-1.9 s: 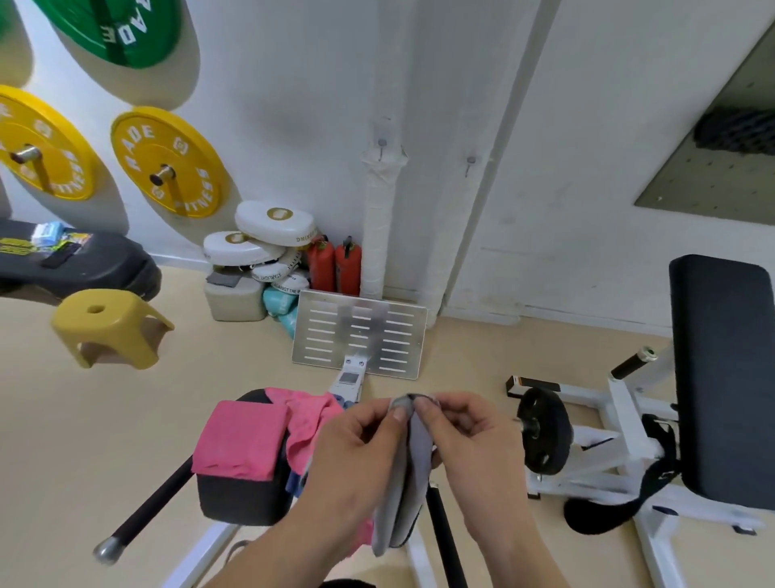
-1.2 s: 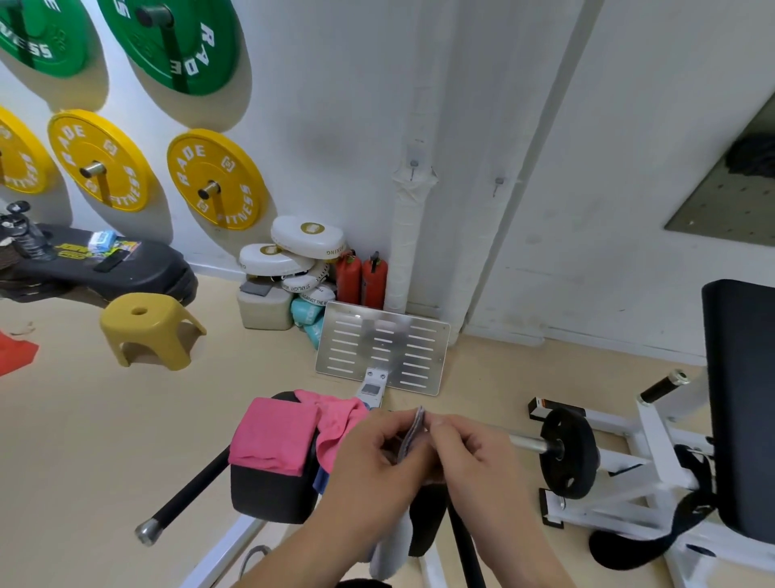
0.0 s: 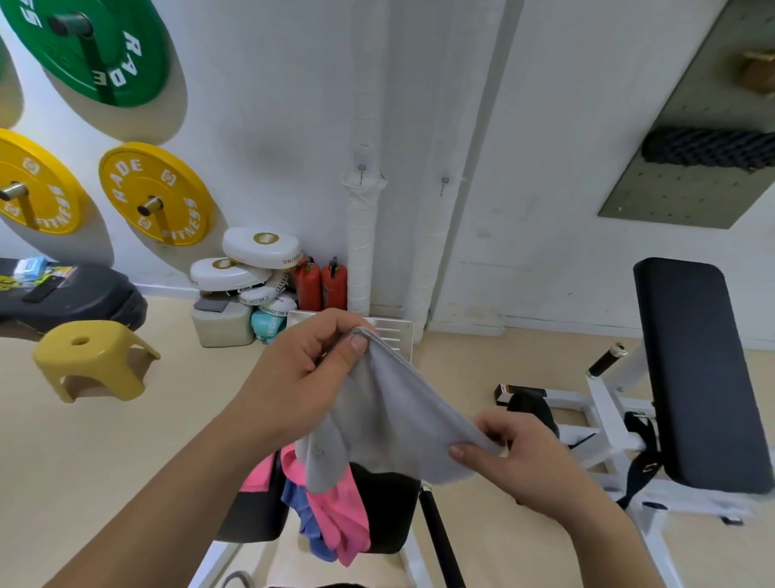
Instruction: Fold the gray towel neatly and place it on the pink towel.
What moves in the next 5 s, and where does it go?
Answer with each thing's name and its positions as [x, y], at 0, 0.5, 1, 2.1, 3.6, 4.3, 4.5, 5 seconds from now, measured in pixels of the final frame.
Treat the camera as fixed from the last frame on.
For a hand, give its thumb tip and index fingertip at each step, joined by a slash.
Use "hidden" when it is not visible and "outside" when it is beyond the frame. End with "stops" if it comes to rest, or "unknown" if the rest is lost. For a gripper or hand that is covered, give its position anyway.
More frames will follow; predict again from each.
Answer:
gray towel: [385, 418] [434, 393] [387, 441] [238, 333] [285, 366] [216, 397] [225, 420] [220, 466]
left hand: [359, 336]/[376, 339] [312, 322]/[330, 320] [329, 370]/[342, 376] [189, 264]/[203, 254] [232, 323]/[227, 344] [209, 372]/[224, 364] [206, 409]/[230, 380] [192, 440]/[202, 445]
right hand: [452, 450]/[473, 457] [551, 360]/[546, 363] [450, 382]/[442, 402] [261, 291]/[269, 279] [326, 314]/[329, 321] [213, 368]/[211, 370] [221, 376]/[221, 380] [250, 410]/[247, 426]

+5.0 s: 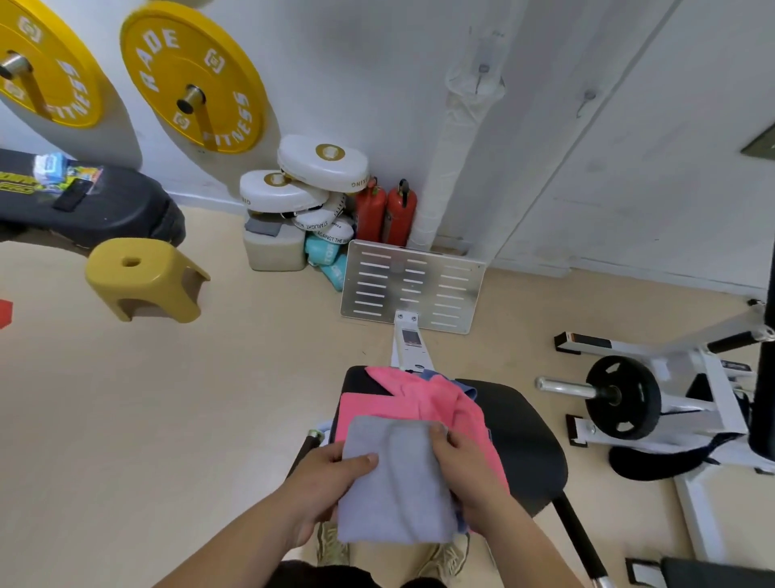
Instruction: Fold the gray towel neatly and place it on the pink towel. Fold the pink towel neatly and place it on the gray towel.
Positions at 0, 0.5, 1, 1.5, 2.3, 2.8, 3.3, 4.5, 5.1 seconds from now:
gray towel: [397, 480] [376, 430] [376, 435] [383, 422] [369, 432] stops
pink towel: [442, 404] [442, 404] [442, 404] [442, 404] [525, 438] [665, 499] outside outside outside
left hand: [377, 461]/[379, 460] [350, 431]/[348, 406] [351, 438]/[334, 404] [367, 500]/[389, 445] [389, 488]/[397, 458] [561, 475]/[551, 490] outside outside outside
right hand: [428, 422]/[419, 434] [401, 425]/[405, 401] [406, 432]/[412, 423] [465, 436]/[476, 424] [555, 494]/[556, 490] [601, 502]/[614, 492] outside outside outside

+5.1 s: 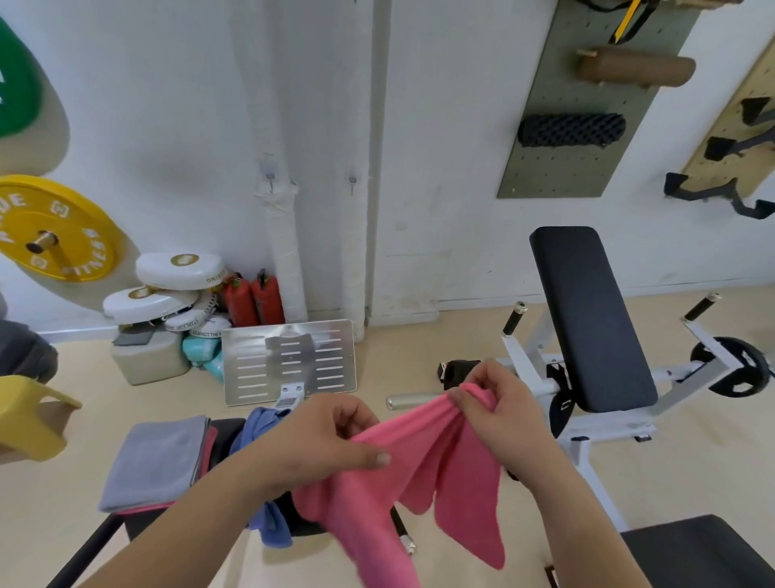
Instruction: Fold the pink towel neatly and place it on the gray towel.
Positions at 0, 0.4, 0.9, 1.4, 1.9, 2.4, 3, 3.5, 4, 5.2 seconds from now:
pink towel: [412, 473] [433, 444] [395, 516] [394, 521] [396, 518] [385, 512] [395, 491] [447, 477] [429, 500] [239, 340]
left hand: [391, 461]/[378, 443] [371, 389]/[370, 389] [404, 434]/[426, 433] [393, 445]/[413, 436] [407, 444]/[415, 458] [394, 452]/[415, 457] [340, 478]/[356, 487] [388, 522]/[396, 536] [380, 485]/[397, 488] [156, 323]/[129, 337]
right hand: [453, 390]/[468, 395] [496, 392]/[505, 401] [418, 432]/[407, 429] [400, 435]/[400, 441] [409, 439]/[391, 439] [397, 453]/[395, 435] [432, 405]/[428, 413] [468, 404]/[463, 416] [447, 422]/[444, 437] [311, 271]/[313, 284]

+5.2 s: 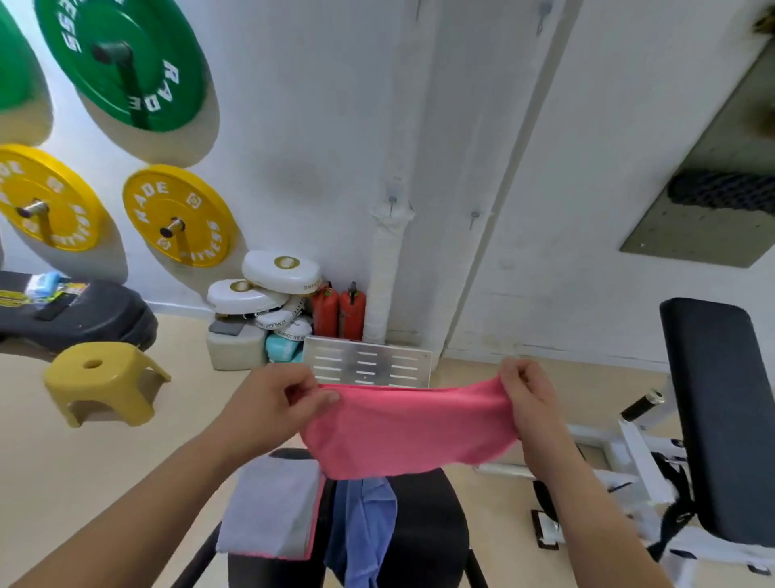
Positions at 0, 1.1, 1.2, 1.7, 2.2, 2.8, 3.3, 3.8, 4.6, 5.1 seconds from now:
pink towel: [409, 427] [342, 339] [349, 360] [365, 394] [374, 423] [357, 396] [355, 415] [393, 430] [364, 405] [341, 402]
left hand: [333, 395]/[305, 407] [247, 283]/[241, 307] [261, 289]/[251, 311] [343, 337]/[329, 355] [383, 373]/[382, 371] [358, 358]/[364, 360] [349, 348]/[356, 351] [391, 417]/[389, 392] [297, 440]/[301, 425] [270, 494]/[277, 483]
right hand: [500, 363]/[496, 375] [456, 290]/[451, 300] [454, 299]/[451, 310] [419, 348]/[413, 359] [390, 364]/[383, 367] [391, 364]/[406, 335] [415, 361]/[423, 340] [390, 330]/[393, 339] [423, 343]/[419, 353] [375, 325]/[367, 330]

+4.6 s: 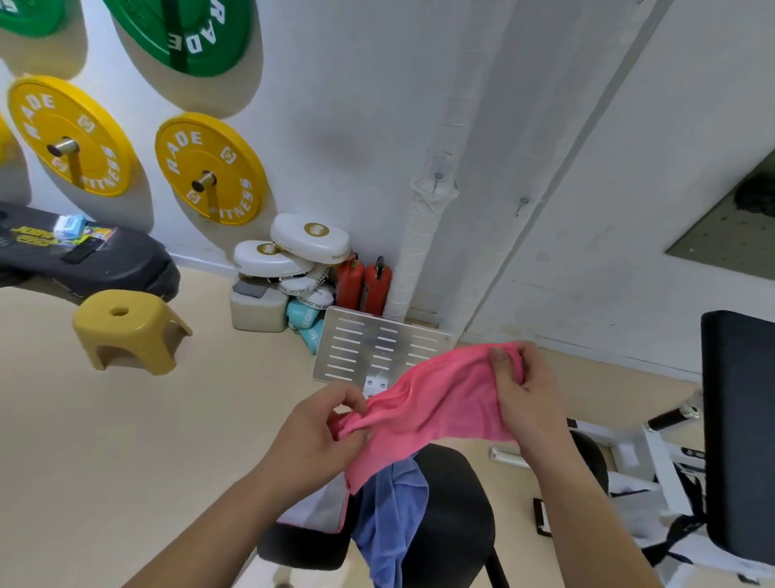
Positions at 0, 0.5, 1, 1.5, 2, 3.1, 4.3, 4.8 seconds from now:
pink towel: [434, 406] [411, 401] [401, 408] [374, 418] [299, 477] [315, 504] [312, 472] [304, 474]
left hand: [360, 433]/[368, 420] [330, 486]/[334, 473] [312, 468]/[322, 469] [285, 428]/[286, 399] [289, 424]/[281, 438] [287, 486]/[294, 488] [286, 515]/[311, 466] [325, 486]/[335, 481]
right hand: [499, 347]/[494, 357] [450, 323]/[441, 327] [450, 322]/[438, 327] [451, 355]/[448, 370] [325, 434]/[316, 437] [341, 447]/[335, 458] [308, 505]/[331, 442] [405, 486]/[406, 479]

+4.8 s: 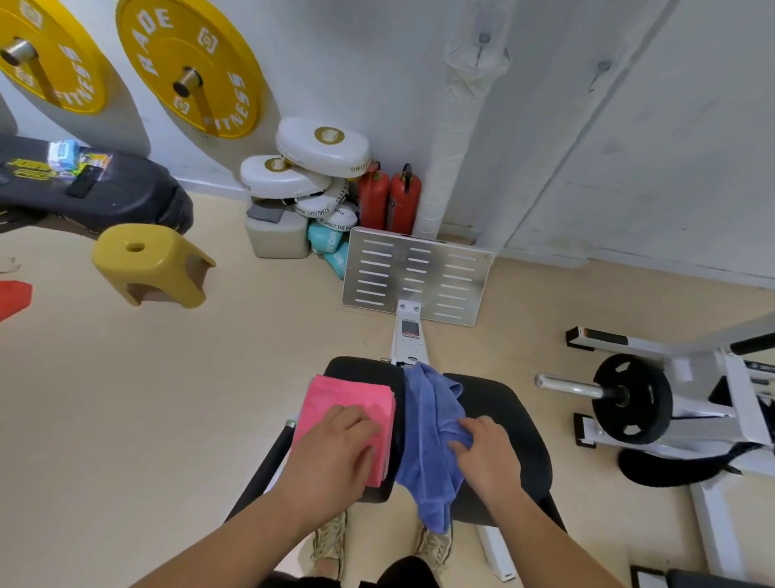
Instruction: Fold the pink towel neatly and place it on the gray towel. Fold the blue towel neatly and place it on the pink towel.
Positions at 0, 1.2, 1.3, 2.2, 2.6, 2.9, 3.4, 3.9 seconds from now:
blue towel: [431, 443] outside outside outside outside outside outside outside
left hand: [364, 455]/[375, 447] [571, 545]/[546, 534] [610, 569]/[590, 566] outside outside outside outside outside
right hand: [453, 436]/[453, 427] outside outside outside outside outside outside outside

